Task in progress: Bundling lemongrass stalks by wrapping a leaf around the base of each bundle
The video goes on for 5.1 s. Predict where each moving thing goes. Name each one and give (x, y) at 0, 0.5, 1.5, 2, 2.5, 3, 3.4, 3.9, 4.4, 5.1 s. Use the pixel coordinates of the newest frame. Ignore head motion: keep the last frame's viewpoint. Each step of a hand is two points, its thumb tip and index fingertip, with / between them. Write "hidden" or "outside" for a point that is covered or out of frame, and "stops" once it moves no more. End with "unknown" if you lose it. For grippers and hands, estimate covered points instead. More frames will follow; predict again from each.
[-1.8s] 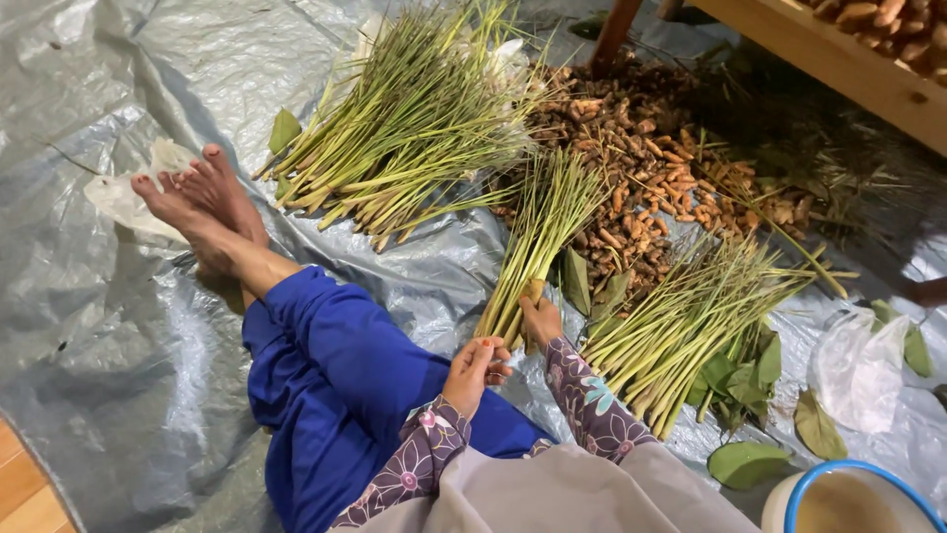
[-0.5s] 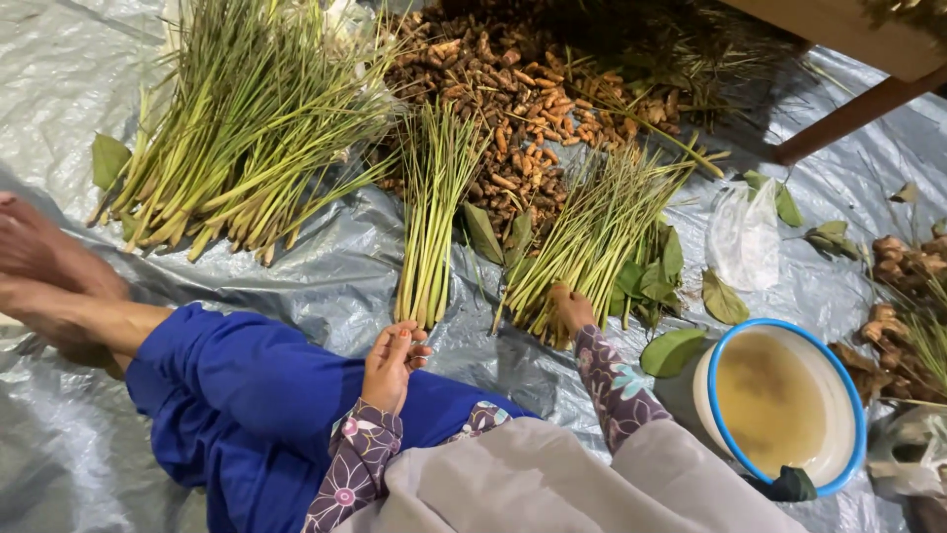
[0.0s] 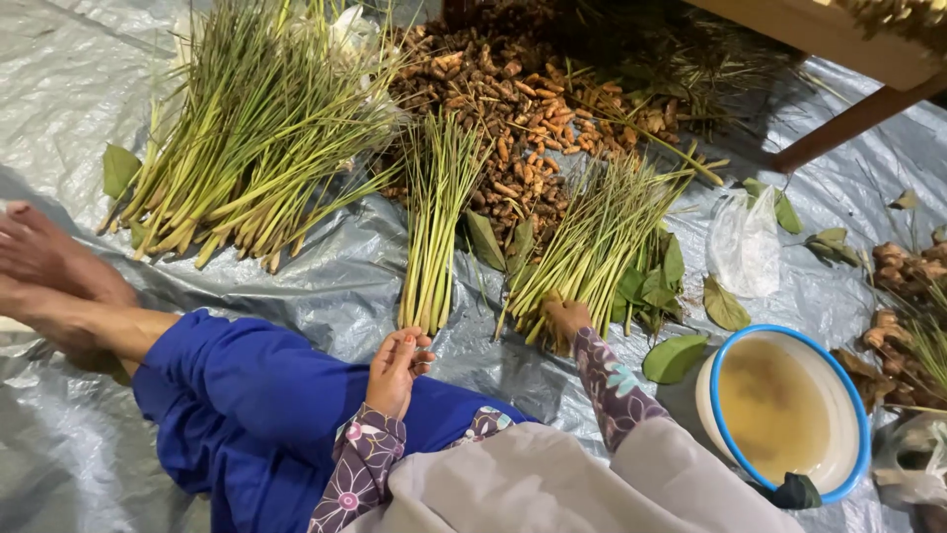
yellow-brown leaf-like rag: (552, 321) (510, 328) (449, 279) (400, 323) (401, 317) (409, 272) (402, 260) (390, 333) (394, 298) (408, 244)
single lemongrass stalk: hidden (544, 270) (414, 228) (396, 233) (420, 219) (425, 221) (412, 210) (384, 233) (398, 233) (410, 232)
left hand: (410, 338)/(417, 332) (448, 353)/(452, 346) (437, 338)/(435, 333) (432, 336)/(436, 335) (432, 339)/(433, 342) (436, 338)/(435, 331) (432, 338)/(429, 333) (430, 338)/(421, 353) (434, 341)/(418, 338) (431, 340)/(427, 336)
right hand: (537, 317)/(551, 322) (501, 311)/(504, 316) (453, 289)/(451, 262) (429, 317)/(425, 301) (412, 325)/(413, 331) (423, 280)/(418, 284) (419, 269)/(411, 271) (394, 338)/(386, 328) (405, 303)/(402, 304) (425, 249)/(421, 253)

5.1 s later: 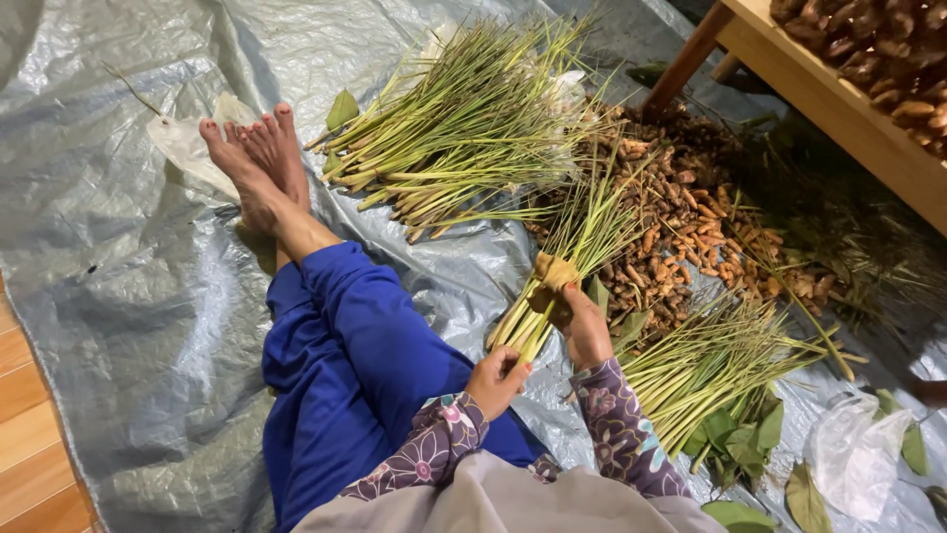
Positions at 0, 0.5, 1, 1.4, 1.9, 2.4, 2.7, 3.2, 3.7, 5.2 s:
yellow-brown leaf-like rag: (555, 275) (514, 328) (531, 300) (534, 289) (533, 285) (530, 309) (514, 313) (515, 304) (537, 273) (516, 302)
single lemongrass stalk: (561, 266) (556, 258) (560, 263) (555, 268) (555, 264) (538, 262) (536, 261) (549, 256) (555, 254) (541, 271)
left hand: (529, 366)/(525, 361) (517, 355)/(519, 369) (529, 366)/(530, 375) (524, 359)/(529, 364) (525, 361)/(529, 373) (515, 349)/(526, 357) stops
right hand: (569, 287)/(560, 288) (519, 341)/(512, 355) (541, 312)/(531, 312) (543, 301)/(533, 301) (544, 300)/(525, 301) (534, 315)/(534, 303) (537, 310)/(526, 320) (533, 299)/(521, 297) (557, 267)/(546, 267) (539, 294)/(526, 290)

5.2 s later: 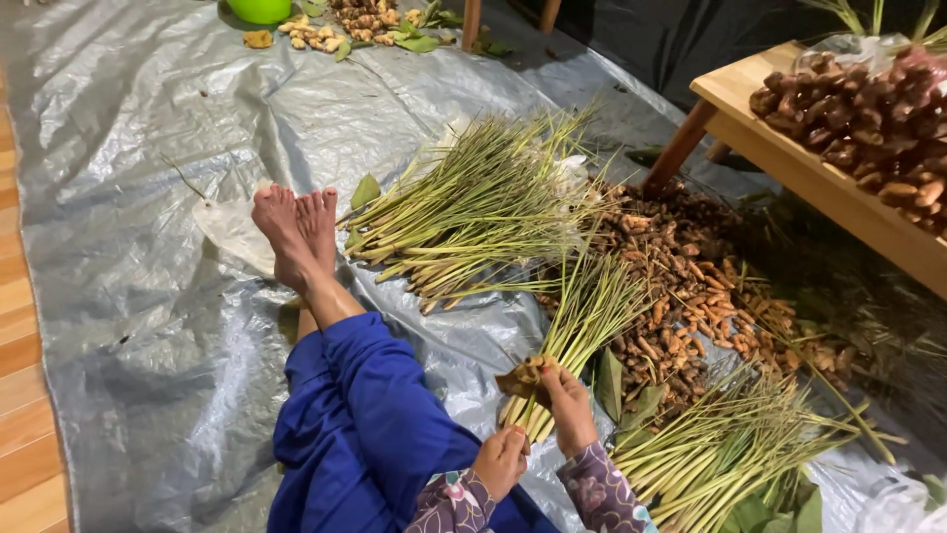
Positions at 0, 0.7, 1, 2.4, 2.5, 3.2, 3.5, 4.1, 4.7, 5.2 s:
yellow-brown leaf-like rag: (525, 379) (526, 389) (546, 365) (515, 404) (520, 400) (549, 362) (553, 390) (533, 387) (561, 356) (584, 358)
single lemongrass stalk: (549, 348) (544, 367) (551, 376) (546, 384) (546, 385) (553, 385) (533, 376) (549, 383) (557, 389) (546, 385)
left hand: (520, 429)/(524, 452) (524, 429)/(533, 441) (527, 435)/(536, 453) (519, 430)/(523, 453) (519, 430)/(523, 454) (514, 431)/(524, 452) (511, 426)/(523, 433) (526, 443)/(522, 447) (530, 455)/(526, 460) (513, 429)/(523, 444)
right hand: (547, 371)/(535, 367) (542, 382)/(531, 380) (562, 361)/(555, 358) (539, 396)/(526, 393) (541, 390)/(530, 384) (574, 356)/(568, 354) (585, 382)/(565, 374) (548, 383)/(544, 378) (577, 352)/(577, 345) (608, 359)/(593, 353)

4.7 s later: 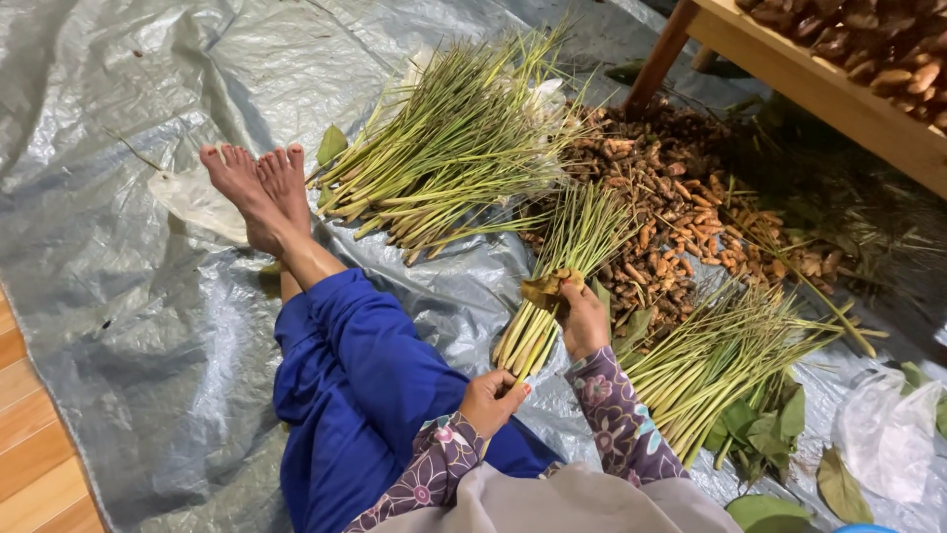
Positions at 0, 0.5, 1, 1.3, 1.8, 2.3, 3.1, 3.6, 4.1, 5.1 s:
yellow-brown leaf-like rag: (549, 290) (571, 289) (506, 344) (518, 318) (508, 348) (549, 305) (521, 335) (524, 340) (519, 351) (535, 312)
single lemongrass stalk: (547, 323) (536, 320) (528, 316) (535, 311) (527, 311) (568, 269) (549, 288) (548, 281) (556, 255) (558, 280)
left hand: (525, 389)/(522, 393) (507, 366)/(518, 379) (505, 363)/(516, 383) (507, 364)/(519, 386) (506, 360)/(517, 380) (522, 381)/(522, 366) (523, 386)/(525, 375) (520, 378)/(519, 369) (522, 374)/(523, 365) (528, 391)/(524, 383)
right hand: (565, 285)/(565, 278) (596, 288)/(581, 283) (515, 337)/(510, 342) (537, 307)/(533, 302) (504, 349)/(502, 348) (557, 299)/(550, 292) (530, 321)/(528, 312) (548, 325)/(535, 322) (516, 357)/(514, 342) (547, 301)/(546, 292)

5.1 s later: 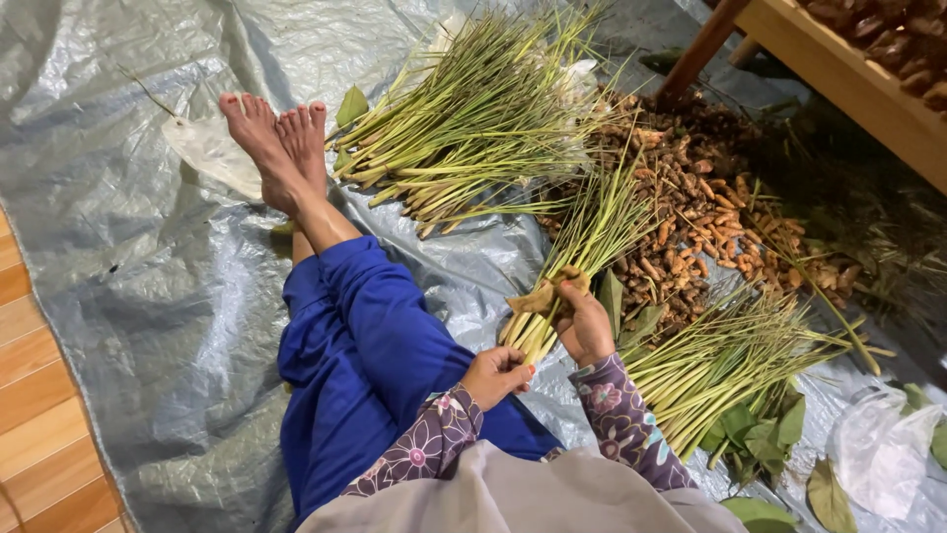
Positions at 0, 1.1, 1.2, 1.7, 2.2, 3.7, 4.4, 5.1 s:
yellow-brown leaf-like rag: (549, 293) (519, 319) (525, 314) (561, 291) (524, 321) (566, 288) (575, 278) (556, 288)
single lemongrass stalk: (576, 264) (560, 265) (562, 265) (576, 275) (551, 301) (542, 342) stops
right hand: (563, 284)/(563, 275) (531, 310)/(530, 296) (534, 302)/(534, 287) (569, 281)/(569, 274) (533, 306)/(532, 299) (572, 272)/(571, 264) (598, 263)/(581, 259) (563, 281)/(561, 279)

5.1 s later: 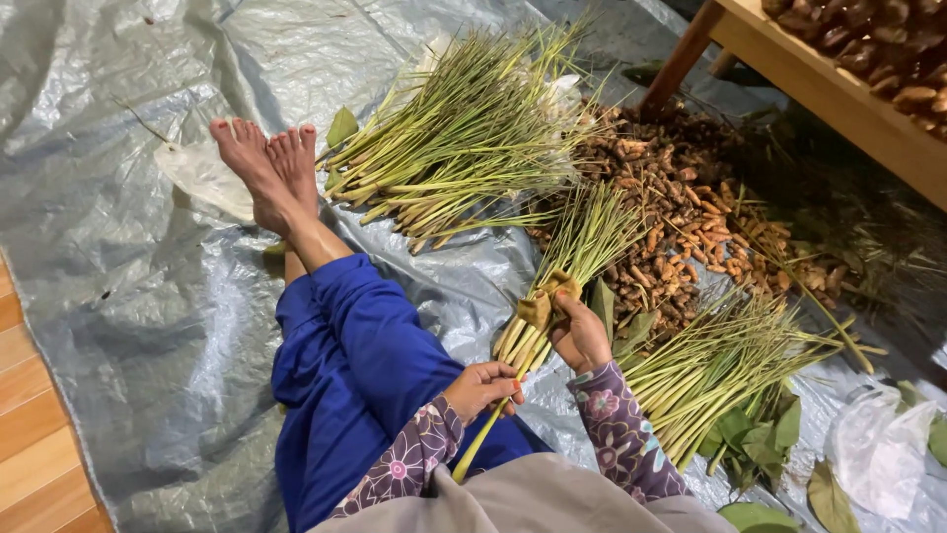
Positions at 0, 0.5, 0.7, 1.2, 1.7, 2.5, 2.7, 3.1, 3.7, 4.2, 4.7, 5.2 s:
yellow-brown leaf-like rag: (546, 301) (572, 282) (577, 276) (547, 302) (588, 269) (630, 234) (637, 228) (660, 218) (614, 286) (526, 333) (534, 324) (548, 327)
single lemongrass stalk: (534, 351) (534, 352) (537, 351) (534, 353) (542, 355) (553, 345) (554, 344) (555, 344) (520, 338) (531, 340) (540, 346) (524, 340)
left hand: (519, 386)/(519, 377) (516, 390)/(518, 381) (515, 391)/(517, 383) (520, 393)/(518, 384) (520, 396)/(519, 389) (520, 398)/(518, 391) (519, 396)/(518, 396) (519, 397)/(518, 396) (517, 356)/(518, 356) (530, 363)/(531, 363) (531, 375)/(530, 371) (521, 364)/(518, 361)
right hand: (553, 293)/(551, 291) (582, 281)/(579, 275) (588, 265)/(583, 261) (558, 300)/(556, 295) (586, 260)/(587, 258) (634, 236)/(636, 237) (645, 227)/(642, 229) (668, 217)/(669, 218) (633, 275)/(617, 269) (525, 335)/(520, 331) (544, 311)/(536, 304) (572, 308)/(546, 303)

